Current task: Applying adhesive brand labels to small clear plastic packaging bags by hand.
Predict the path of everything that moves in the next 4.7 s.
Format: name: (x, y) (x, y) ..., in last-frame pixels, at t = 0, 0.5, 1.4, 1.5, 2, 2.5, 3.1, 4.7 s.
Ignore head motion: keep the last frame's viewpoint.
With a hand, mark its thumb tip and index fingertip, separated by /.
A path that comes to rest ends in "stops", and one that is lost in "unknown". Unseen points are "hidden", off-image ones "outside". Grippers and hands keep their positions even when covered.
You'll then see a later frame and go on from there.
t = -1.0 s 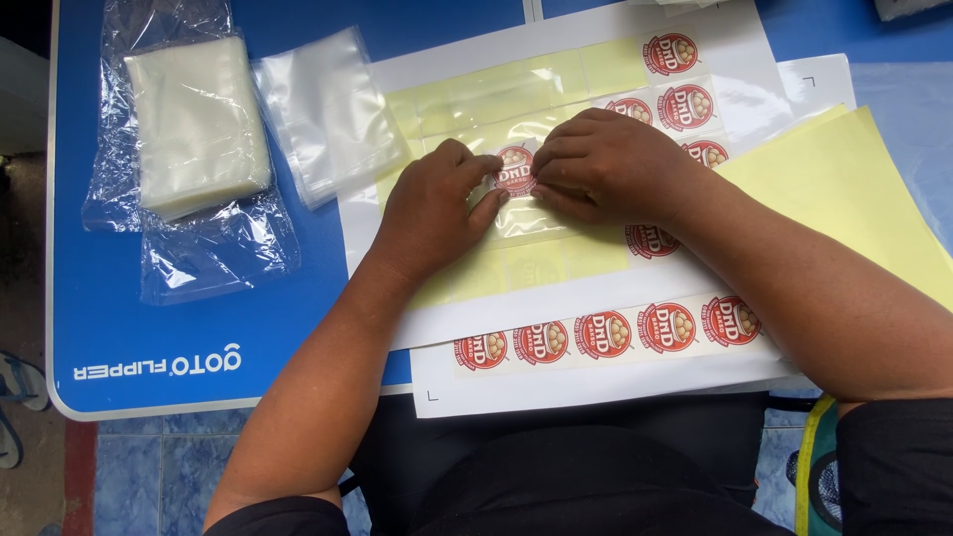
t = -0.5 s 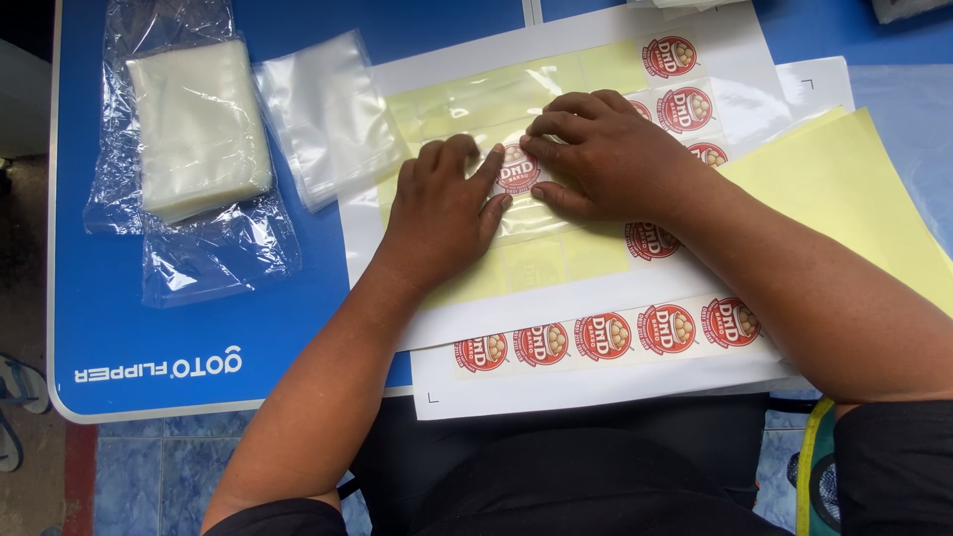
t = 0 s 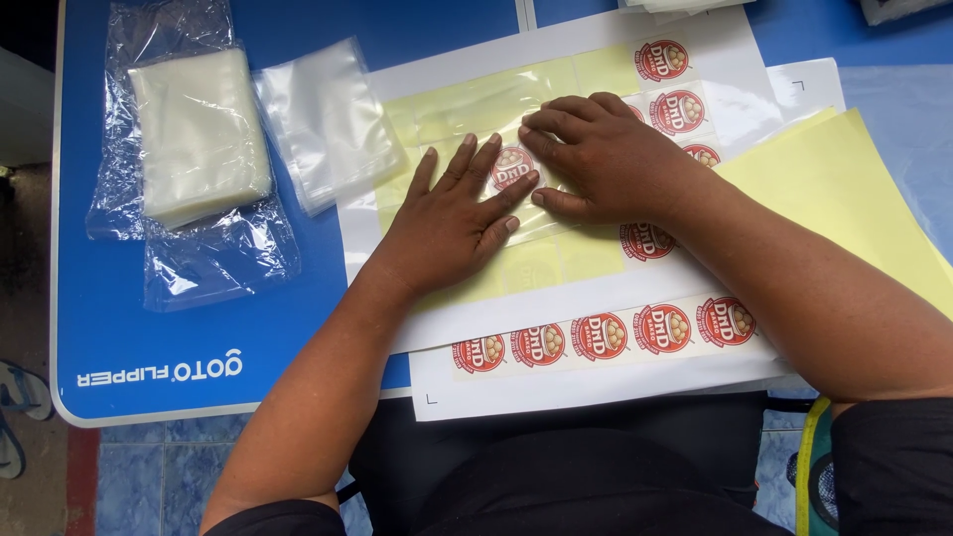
clear plastic bag with red DnD label: (506, 164) (505, 162) (510, 155) (509, 155) (516, 156) (513, 138) (493, 118) hidden
left hand: (513, 220)/(533, 174) (511, 217)/(534, 184) (498, 214)/(515, 178) (492, 214)/(510, 162) (502, 207)/(467, 112) (482, 166)/(473, 147) (455, 139)/(458, 147) (389, 167)/(371, 124)
right hand: (540, 196)/(525, 135) (548, 206)/(524, 138) (540, 201)/(545, 184) (551, 179)/(549, 123) (556, 160)/(559, 109) (560, 136)/(570, 93) (551, 146)/(548, 129) (642, 57)/(646, 66)

